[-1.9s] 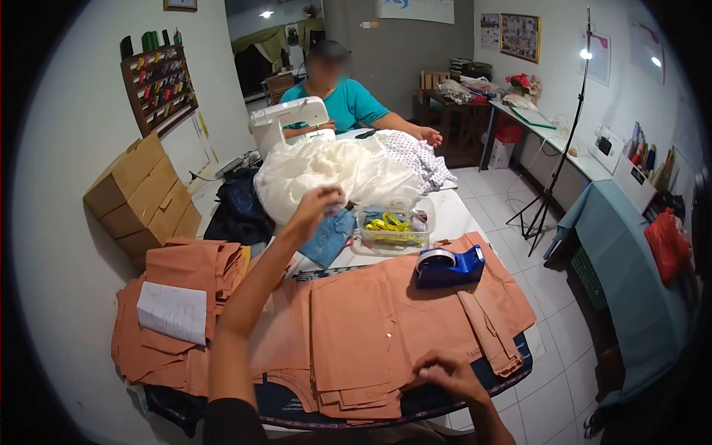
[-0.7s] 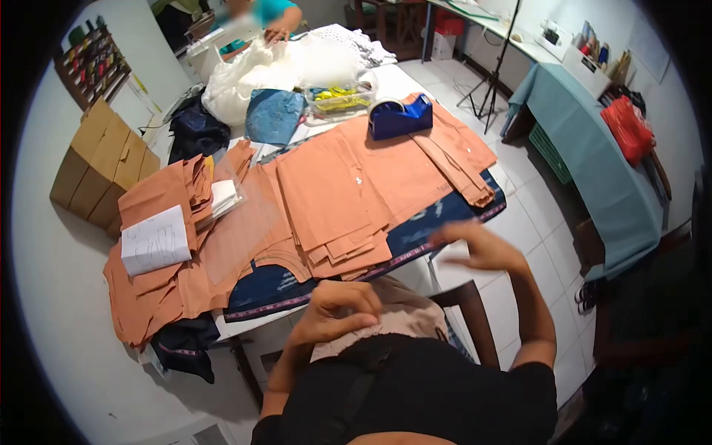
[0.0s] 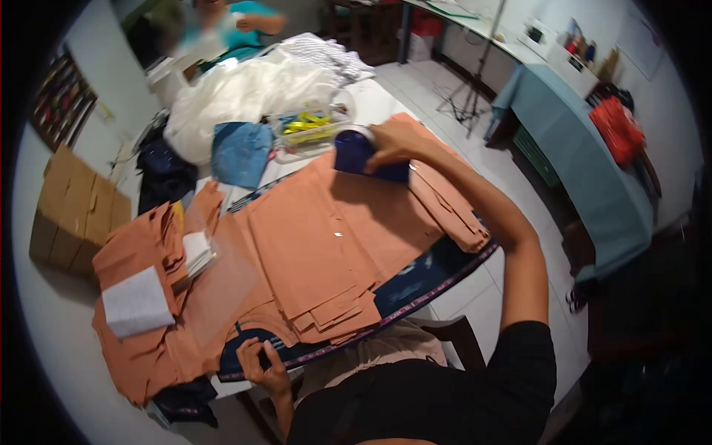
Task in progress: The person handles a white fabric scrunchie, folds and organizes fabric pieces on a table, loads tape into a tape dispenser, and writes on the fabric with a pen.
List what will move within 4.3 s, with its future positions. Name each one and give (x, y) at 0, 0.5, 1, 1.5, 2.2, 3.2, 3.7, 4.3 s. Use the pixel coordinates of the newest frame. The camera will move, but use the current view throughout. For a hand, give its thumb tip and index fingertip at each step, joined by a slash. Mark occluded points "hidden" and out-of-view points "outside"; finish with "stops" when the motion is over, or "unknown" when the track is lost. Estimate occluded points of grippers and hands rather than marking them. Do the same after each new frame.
blue tape dispenser: (373, 161) (356, 176) stops
tape roll on blue hub: (354, 140) (335, 154) stops
stack of wide orange fabric pieces: (303, 254) (303, 254) (303, 254) (309, 261) (323, 226) (226, 296) (232, 304) (246, 310)
flat folded orange fabric strip: (343, 238) (343, 238) (343, 238) (343, 238) (343, 238) (343, 238) (317, 248) (327, 245)
narrow taped orange fabric bundle: (447, 207) (447, 207) (430, 166) (428, 191) stops
left hand: (264, 343)/(263, 346) (260, 342)/(265, 348) (254, 340)/(258, 346) (289, 296)/(260, 283) (344, 295)/(315, 261) (223, 340)/(194, 315) (225, 338)/(199, 320) (236, 344)/(217, 320)
right hand: (374, 171)/(376, 143) (415, 160)/(430, 159) (434, 175)/(441, 165) (375, 248)/(369, 226) (350, 274)/(342, 247) (354, 275)/(351, 257) (326, 294)/(324, 264) (348, 270)/(343, 249)

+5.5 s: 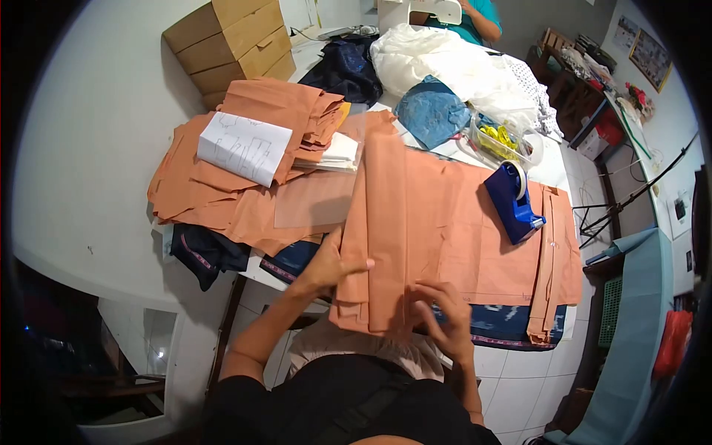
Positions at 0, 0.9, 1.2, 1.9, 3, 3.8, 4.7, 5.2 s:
stack of wide orange fabric pieces: (373, 239) (448, 143) stops
flat folded orange fabric strip: (387, 231) (464, 139) stops
orange fabric pile with paper sketch: (261, 136) (261, 136) (261, 136) (274, 131) (272, 93) (288, 134) stops
bundle of long orange fabric strips: (373, 121) (373, 121) (373, 121) (373, 121) (325, 145) (407, 265) (408, 259) (417, 256)
left hand: (373, 262)/(370, 227) (271, 168)/(260, 156) (250, 175)/(250, 173) (280, 158)/(293, 170) (291, 97)/(299, 101) (319, 164)/(335, 172) (366, 293)/(375, 282) (368, 270)/(375, 260)
right hand: (417, 306)/(418, 290) (460, 301)/(456, 299) (458, 299)/(453, 296) (458, 300)/(455, 297) (332, 179)/(322, 161) (404, 293)/(409, 269) (479, 263)/(474, 250) (441, 293)/(447, 285)

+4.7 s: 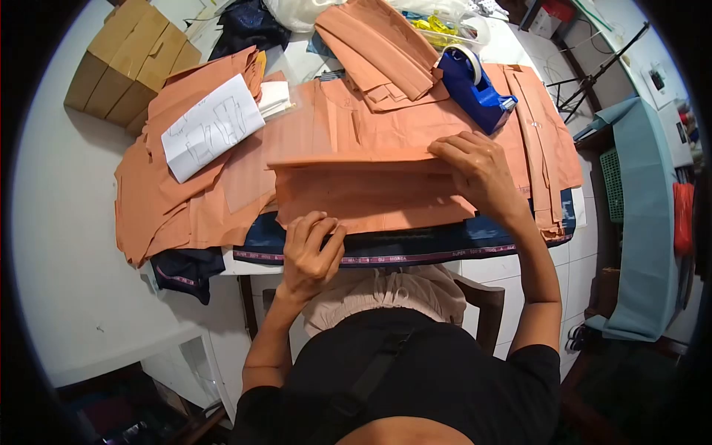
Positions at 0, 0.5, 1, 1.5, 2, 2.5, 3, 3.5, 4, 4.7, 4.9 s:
tape roll on blue hub: (462, 67) (462, 67) (462, 67) (462, 67) (462, 67) (462, 67) (462, 67) (463, 63) (458, 49) (353, 43) (167, 81)
bundle of long orange fabric strips: (373, 189) (381, 182) (389, 177) (391, 173) (395, 171) (392, 172) (394, 172) (398, 176) (384, 191) stops
left hand: (340, 244)/(343, 229) (331, 218)/(333, 205) (367, 188)/(370, 163) (365, 198)/(367, 162) (365, 176)/(366, 154) (379, 189)/(390, 158) (383, 173)/(385, 154) (393, 176)/(392, 149) (422, 152)/(427, 128) (340, 26)/outside (80, 174)/(133, 18)
right hand: (453, 168)/(441, 155) (421, 215)/(424, 204) (421, 165)/(424, 160) (437, 189)/(436, 179) (465, 169)/(464, 150) (415, 195)/(413, 161) (496, 99)/(499, 95) (469, 77)/(474, 61) (456, 47)/(466, 47) (433, 92)/(454, 33) unknown

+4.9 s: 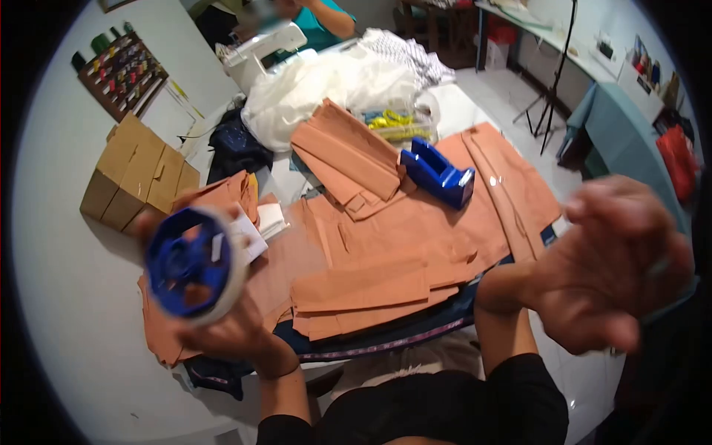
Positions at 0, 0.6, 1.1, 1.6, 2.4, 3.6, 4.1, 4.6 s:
tape roll on blue hub: (194, 265) (160, 282) (158, 273) (176, 257) (269, 201) (256, 217) (353, 257) (410, 136)
left hand: (172, 333)/(151, 213) (153, 331)/(133, 229) (146, 316)/(138, 225) (155, 283)/(149, 204) (307, 239)/(231, 154) (243, 270)/(243, 164) (335, 278)/(349, 228) (395, 140)/(405, 122)
right hand: (565, 396)/(681, 233) (499, 233)/(487, 124) (428, 240)/(433, 132) (421, 247)/(421, 160) (301, 259)/(291, 214) (339, 158)/(340, 157) (461, 213)/(461, 209) (499, 164)/(499, 160)

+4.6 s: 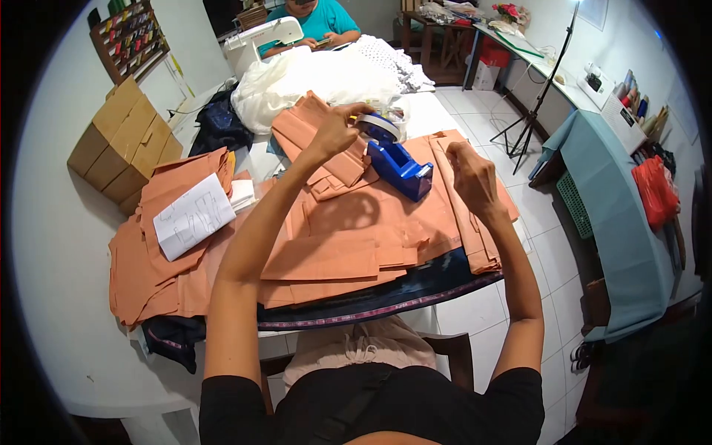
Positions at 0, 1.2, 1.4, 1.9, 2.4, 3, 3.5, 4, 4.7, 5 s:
tape roll on blue hub: (377, 128) (382, 141) (384, 141) (380, 130) (384, 143) (389, 149) stops
left hand: (364, 130)/(374, 115) (363, 136)/(374, 121) (366, 134)/(377, 119) (359, 127)/(370, 111) (366, 141)/(376, 125) (388, 156)/(401, 133) (392, 161)/(400, 132) (311, 257)/(313, 242) (306, 286)/(308, 260) (308, 287)/(316, 265)
right hand: (453, 157)/(453, 152) (441, 153)/(441, 151) (442, 152)/(443, 150) (444, 151)/(446, 149) (444, 157)/(447, 155) (443, 166)/(444, 160) (450, 203)/(446, 193) (418, 237)/(419, 223) (364, 269)/(356, 254) (359, 271)/(346, 260)

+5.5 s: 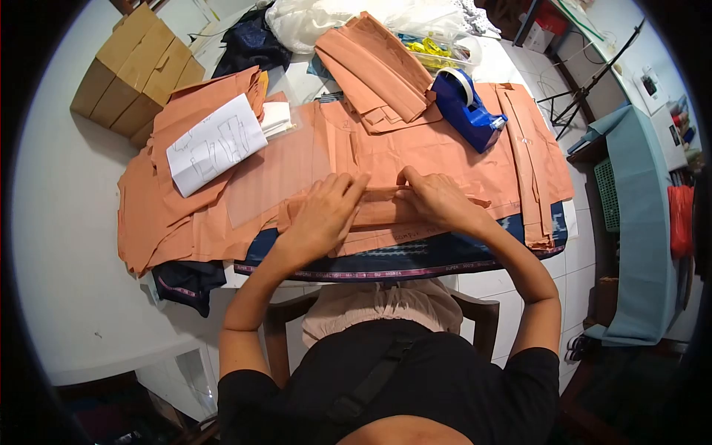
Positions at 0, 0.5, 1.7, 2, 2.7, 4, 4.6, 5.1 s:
stack of wide orange fabric pieces: (373, 73) (373, 73) (373, 73) (373, 73) (373, 73) (368, 71) (310, 112) (305, 117)
flat folded orange fabric strip: (389, 65) (389, 65) (389, 65) (389, 65) (389, 65) (383, 60) (330, 100) (325, 112)
bundle of long orange fabric strips: (382, 207) (387, 204) (391, 206) (384, 206) (381, 213) (375, 216) (366, 219) (363, 218)
blue cloth: (317, 67) (317, 67) (317, 67) (317, 67) (317, 67) (317, 67) (317, 67) (317, 43)
left hand: (354, 209)/(366, 184) (370, 200)/(372, 183) (378, 191)/(371, 184) (376, 193)/(368, 186) (371, 201)/(370, 181) (366, 202)/(369, 195) (381, 205)/(379, 198) (382, 205)/(380, 197)
right hand: (405, 201)/(405, 182) (425, 179)/(424, 169) (502, 133)/(505, 134) (519, 128)/(522, 123) (386, 192)/(358, 160) (393, 76)/(406, 43) (330, 76)/(339, 58) (319, 81)/(322, 63)

